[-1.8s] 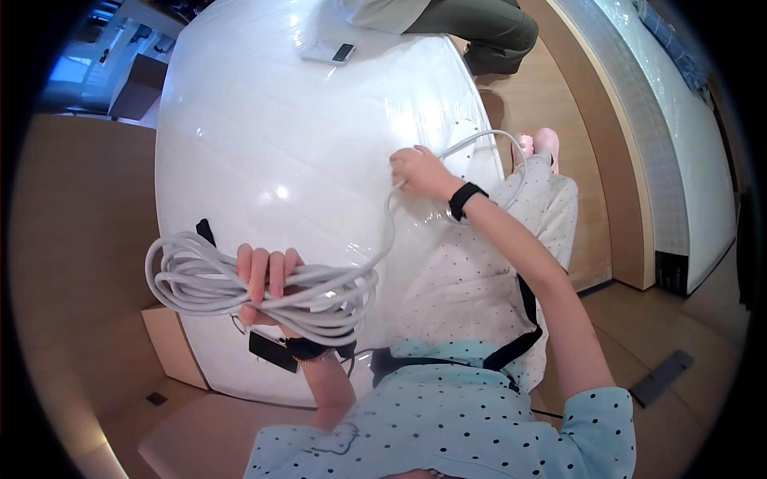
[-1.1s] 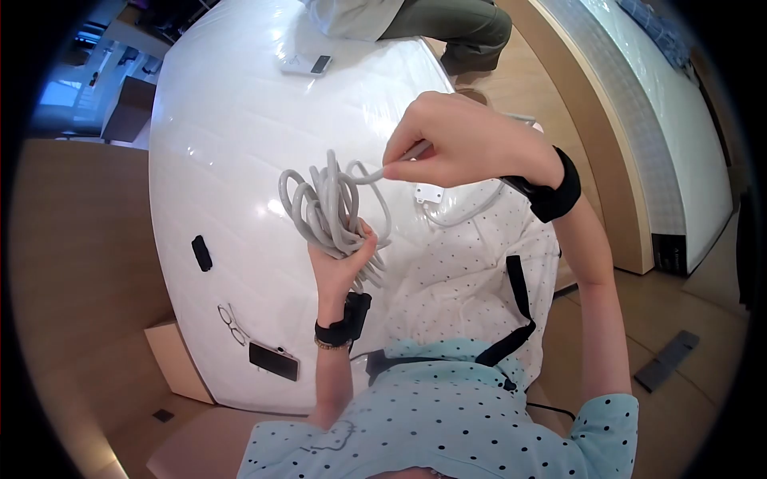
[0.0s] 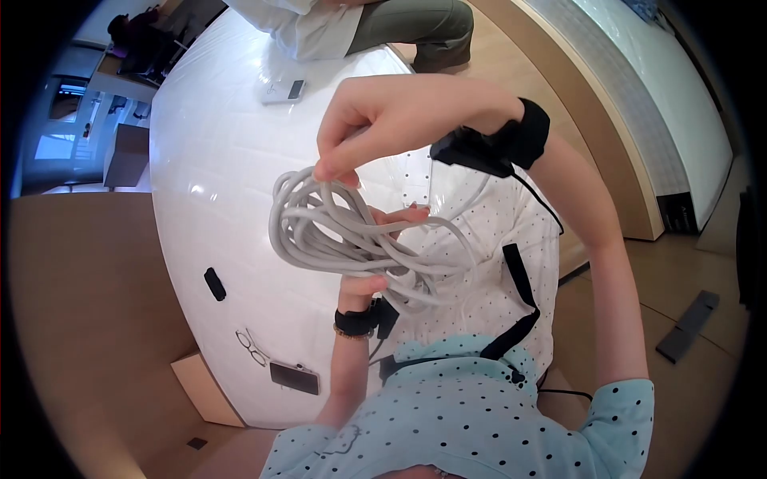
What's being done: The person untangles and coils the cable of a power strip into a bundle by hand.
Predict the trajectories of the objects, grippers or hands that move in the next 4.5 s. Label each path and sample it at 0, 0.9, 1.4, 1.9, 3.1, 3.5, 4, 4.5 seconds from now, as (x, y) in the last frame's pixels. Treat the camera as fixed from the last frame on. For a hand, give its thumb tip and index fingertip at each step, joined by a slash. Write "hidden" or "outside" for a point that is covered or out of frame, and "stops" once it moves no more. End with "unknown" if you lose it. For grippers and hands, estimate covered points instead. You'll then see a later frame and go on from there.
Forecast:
white power strip with long gray cable: (354, 237) (337, 235) (357, 208) (358, 214) (245, 296) (227, 305) (297, 244) (313, 238)
left hand: (387, 285)/(383, 226) (353, 253)/(351, 216) (392, 228)/(386, 191) (381, 238)/(386, 214) (232, 323)/(221, 297) (215, 326)/(206, 306) (342, 266)/(333, 236) (361, 242)/(328, 205)
right hand: (325, 184)/(364, 187) (460, 145)/(464, 151) (388, 247)/(384, 182) (382, 264)/(383, 183) (433, 223)/(437, 221) (445, 179)/(435, 170) (429, 171)/(407, 160) (407, 229)/(377, 218)

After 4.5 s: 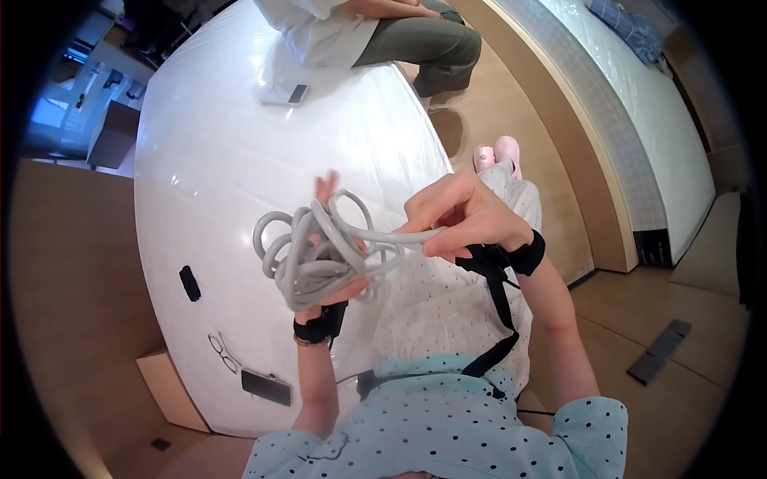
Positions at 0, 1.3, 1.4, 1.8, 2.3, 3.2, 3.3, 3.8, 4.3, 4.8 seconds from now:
white power strip with long gray cable: (321, 249) (365, 224) (361, 224) (353, 229) (341, 221) (360, 225) (372, 226) (387, 225) (396, 223) (387, 230)
left hand: (362, 258)/(332, 217) (373, 228)/(345, 222) (373, 238)/(342, 234) (339, 244)/(339, 238) (359, 234)/(357, 232) (316, 204)/(319, 196) (358, 214)/(359, 208) (414, 245)/(382, 208) (400, 233)/(415, 199) (353, 215)/(352, 208)
right hand: (424, 250)/(398, 237) (380, 198)/(397, 204) (374, 215)/(395, 203) (367, 245)/(381, 221) (406, 216)/(411, 193) (447, 208)/(452, 170) (444, 220)/(461, 158) (475, 183)/(492, 183) (531, 190)/(518, 199) (548, 196)/(539, 186)

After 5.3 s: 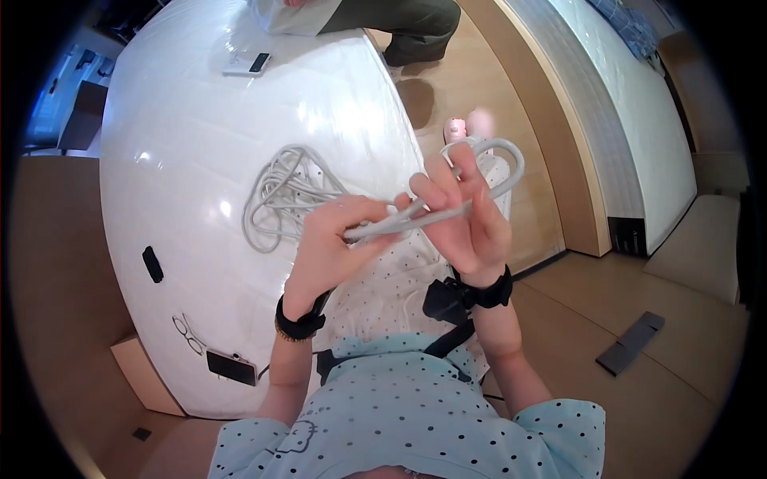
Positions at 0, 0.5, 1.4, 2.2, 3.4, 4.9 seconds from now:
white power strip with long gray cable: (354, 206) (308, 202) (348, 200) (335, 206) (369, 186) (367, 208)
left hand: (394, 234)/(394, 212) (276, 196)/(280, 226) (400, 246)/(380, 246) (313, 211)/(276, 175) (305, 223)/(303, 220) (410, 241)/(407, 205)
right hand: (490, 200)/(458, 161) (388, 237)/(395, 227) (438, 184)/(431, 164) (520, 212)/(508, 227) (561, 154)/(553, 172) (438, 227)/(453, 193)

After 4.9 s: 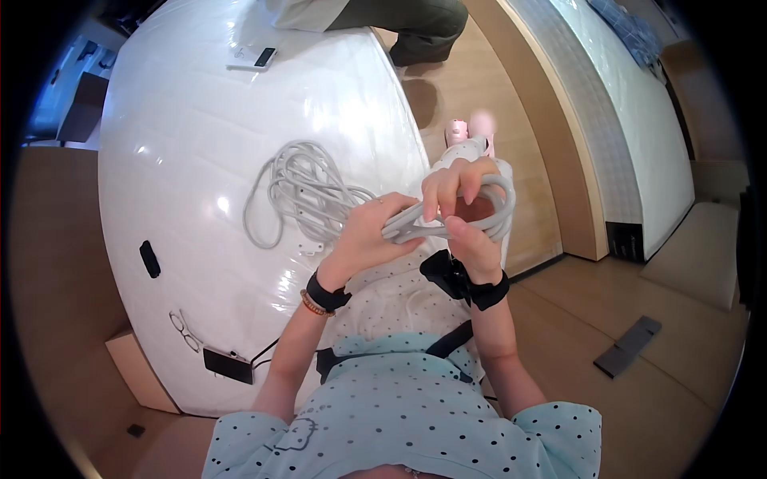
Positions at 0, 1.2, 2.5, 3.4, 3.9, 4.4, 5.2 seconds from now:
white power strip with long gray cable: (378, 206) (413, 226) (450, 215) (444, 212) (436, 217) (440, 220) (470, 240)
left hand: (417, 241)/(415, 204) (372, 194)/(394, 193) (332, 244)/(334, 241) (360, 226)/(365, 214) (425, 251)/(414, 185) (428, 259)/(440, 189) (428, 267)/(410, 181)
right hand: (452, 226)/(467, 193) (507, 220)/(502, 235) (496, 195)/(484, 188) (439, 207)/(460, 202) (424, 248)/(428, 208) (424, 267)/(418, 204) (449, 258)/(456, 237)

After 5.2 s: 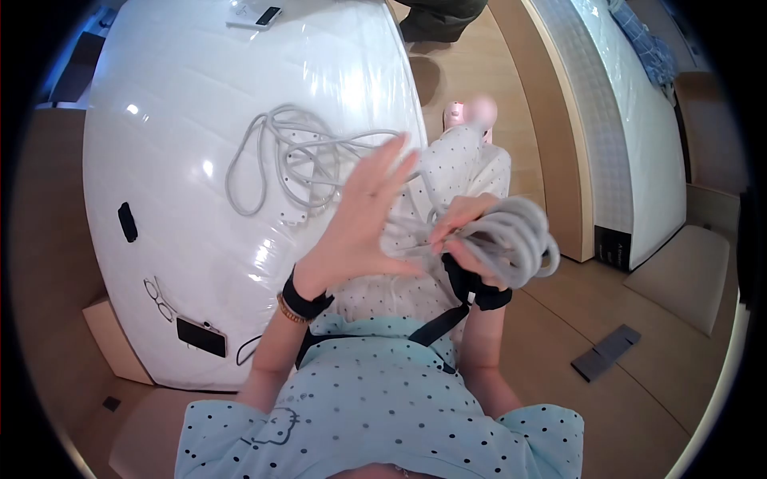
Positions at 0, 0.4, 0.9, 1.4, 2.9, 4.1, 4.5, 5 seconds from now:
white power strip with long gray cable: (473, 228) (469, 238) (472, 228) (498, 219) (449, 209) (506, 249) (522, 240) (383, 209)
left hand: (424, 251)/(416, 156) (447, 254)/(466, 212) (392, 219)/(396, 163) (307, 170)/(299, 169) (437, 264)/(423, 140) (314, 155)/(311, 147) (320, 147)/(323, 121) (424, 279)/(412, 166)
right hand: (448, 244)/(459, 222) (425, 251)/(429, 226) (450, 225)/(464, 211) (481, 203)/(492, 196) (419, 223)/(438, 191) (481, 266)/(500, 251) (474, 254)/(487, 247) (383, 237)/(383, 197)

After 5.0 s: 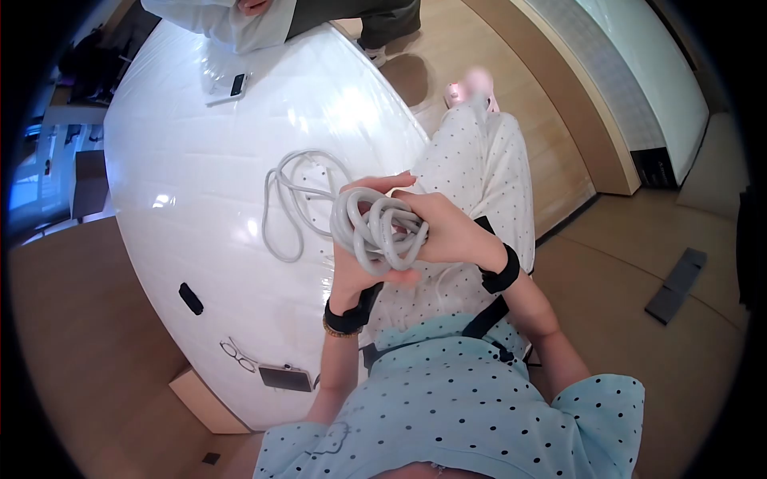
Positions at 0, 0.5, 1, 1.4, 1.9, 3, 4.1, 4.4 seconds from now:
white power strip with long gray cable: (379, 228) (382, 218) (415, 217) (467, 191) (469, 208) (434, 182) (332, 216) (315, 222)
left hand: (428, 281)/(386, 181) (420, 267)/(368, 188) (444, 263)/(394, 191) (452, 275)/(415, 193) (343, 210)/(306, 191) (382, 229)/(380, 221) (336, 216)/(308, 169) (352, 223)/(293, 177)
right hand: (395, 250)/(382, 214) (394, 250)/(387, 184) (414, 261)/(398, 230) (444, 237)/(449, 208) (444, 243)/(457, 217) (424, 226)/(423, 199) (376, 253)/(358, 207) (356, 269)/(344, 183)

